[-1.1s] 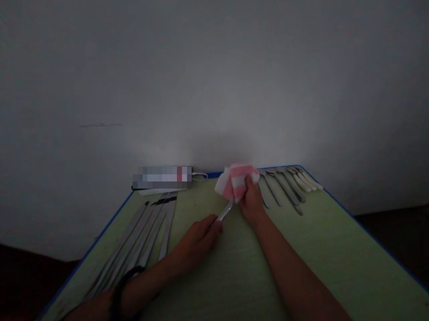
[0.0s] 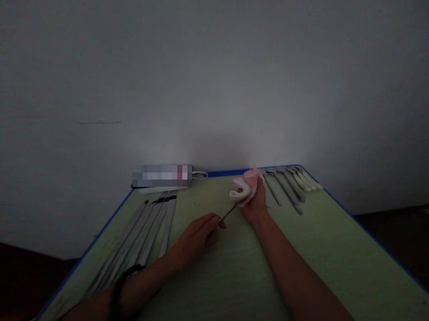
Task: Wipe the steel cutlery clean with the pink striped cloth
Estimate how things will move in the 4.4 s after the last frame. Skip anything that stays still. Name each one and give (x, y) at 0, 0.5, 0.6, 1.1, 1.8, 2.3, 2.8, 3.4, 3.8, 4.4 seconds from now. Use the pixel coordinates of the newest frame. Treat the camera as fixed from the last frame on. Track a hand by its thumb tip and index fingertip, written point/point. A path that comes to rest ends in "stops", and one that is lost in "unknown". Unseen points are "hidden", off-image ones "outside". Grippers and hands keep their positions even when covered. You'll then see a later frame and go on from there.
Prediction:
pink and white striped cloth: (247, 186) (236, 187) (234, 187) (219, 190) (223, 180) (221, 181) (221, 185) (215, 191) stops
steel table knife: (237, 205) (232, 204) (233, 204) (224, 199) (224, 196) (223, 197) (225, 199) (225, 196) (225, 202) (223, 197)
left hand: (216, 217)/(224, 230) (219, 218)/(221, 226) (220, 219)/(222, 228) (218, 215)/(221, 226) (218, 216)/(222, 222) (219, 215)/(222, 222) (220, 216)/(222, 224) (220, 216)/(221, 224) (221, 218)/(223, 228) (220, 217)/(221, 226)
right hand: (255, 171)/(243, 183) (245, 177)/(233, 185) unknown

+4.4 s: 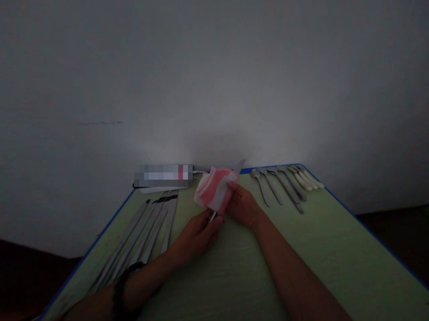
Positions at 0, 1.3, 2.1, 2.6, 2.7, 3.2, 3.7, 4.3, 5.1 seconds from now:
pink and white striped cloth: (216, 189) (217, 189) (241, 180) (225, 184) (227, 184) (241, 183) (230, 186) (242, 183) (228, 183)
steel table knife: (224, 196) (224, 193) (235, 203) (227, 200) (227, 200) (238, 203) (230, 207) (238, 204) (229, 203)
left hand: (221, 216)/(222, 224) (215, 207)/(217, 203) (222, 220)/(220, 237) (220, 217)/(223, 224) (221, 217)/(223, 225) (227, 237)/(227, 233) (224, 226)/(225, 229) (226, 233)/(223, 246) (221, 221)/(229, 226)
right hand: (226, 185)/(219, 185) (225, 185)/(215, 186) (248, 175)/(239, 177) (234, 178)/(227, 187) (234, 177)/(227, 185) (247, 174)/(243, 175) (236, 177)/(230, 180) (256, 172)/(242, 174) (236, 177)/(233, 178)

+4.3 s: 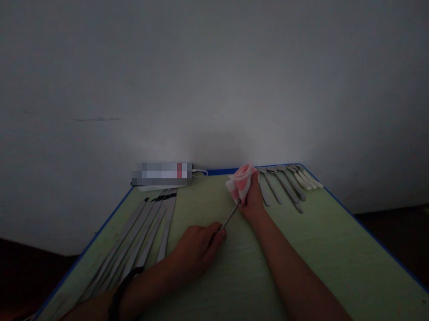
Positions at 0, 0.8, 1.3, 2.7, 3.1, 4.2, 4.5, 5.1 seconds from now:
pink and white striped cloth: (242, 182) (228, 182) (227, 183) (245, 183) (240, 183) (224, 184) stops
steel table knife: (238, 203) (229, 202) (227, 203) (235, 205) (231, 205) (226, 209) stops
left hand: (225, 232)/(222, 245) (221, 220)/(228, 225) (220, 220)/(227, 223) (225, 227)/(227, 230) (224, 227)/(226, 228) (222, 223)/(223, 201) (222, 223)/(218, 196) (223, 224)/(218, 196)
right hand: (256, 172)/(242, 173) (236, 176)/(233, 177) (236, 185)/(232, 178) (246, 175)/(243, 178) unknown

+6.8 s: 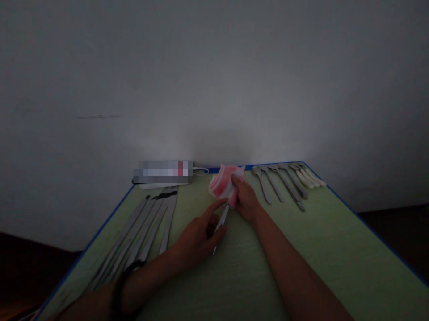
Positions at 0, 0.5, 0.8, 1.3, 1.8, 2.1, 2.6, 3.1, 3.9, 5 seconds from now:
pink and white striped cloth: (226, 184) (226, 184) (227, 184) (245, 180) (238, 181) (233, 182) (230, 180) (224, 180) (233, 180) (216, 185)
steel table knife: (228, 208) (227, 208) (226, 208) (233, 198) (232, 197) (230, 200) (228, 199) (225, 200) (229, 201) (226, 194)
left hand: (223, 228)/(227, 201) (223, 227)/(227, 201) (223, 226)/(222, 211) (221, 219)/(223, 217) (212, 225)/(222, 200) (213, 226)/(223, 206) (216, 226)/(226, 203) (216, 224)/(223, 199) (216, 227)/(221, 211) (217, 220)/(219, 227)
right hand: (233, 175)/(228, 179) (233, 175)/(228, 179) (235, 174)/(228, 178) (246, 170)/(240, 175) unknown

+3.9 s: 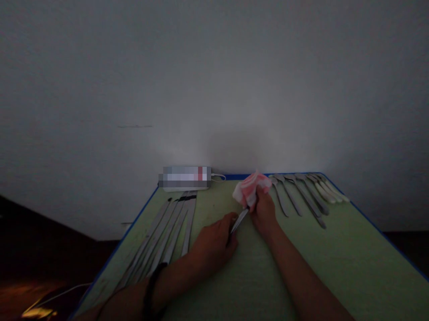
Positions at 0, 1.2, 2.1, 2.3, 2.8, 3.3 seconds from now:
pink and white striped cloth: (251, 189) (237, 195) (254, 194) (242, 193) stops
left hand: (234, 236)/(239, 219) (235, 229)/(236, 236) (238, 229)/(233, 242) (236, 224)/(236, 230) (238, 223)/(235, 234) (232, 232)/(242, 226)
right hand: (258, 185)/(254, 192) (247, 179)/(234, 189) (263, 184)/(254, 186) (250, 187)/(245, 187) (244, 195)/(241, 193) (247, 197)/(246, 193)

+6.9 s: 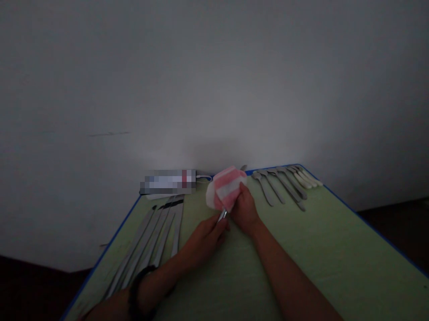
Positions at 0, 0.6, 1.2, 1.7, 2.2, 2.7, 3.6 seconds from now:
pink and white striped cloth: (226, 188) (223, 187) (221, 190) (217, 194) (222, 192) (220, 192) (219, 194)
left hand: (227, 220)/(225, 234) (223, 213)/(227, 224) (222, 210)/(221, 212) (219, 208)/(217, 215) (224, 215)/(226, 227) (223, 213)/(223, 232) (220, 218)/(222, 235)
right hand: (237, 183)/(226, 183) (234, 186)/(229, 183) (232, 187)/(230, 186) (228, 189)/(222, 191) (230, 187)/(225, 191) (228, 188)/(222, 190) (226, 189)/(221, 192)

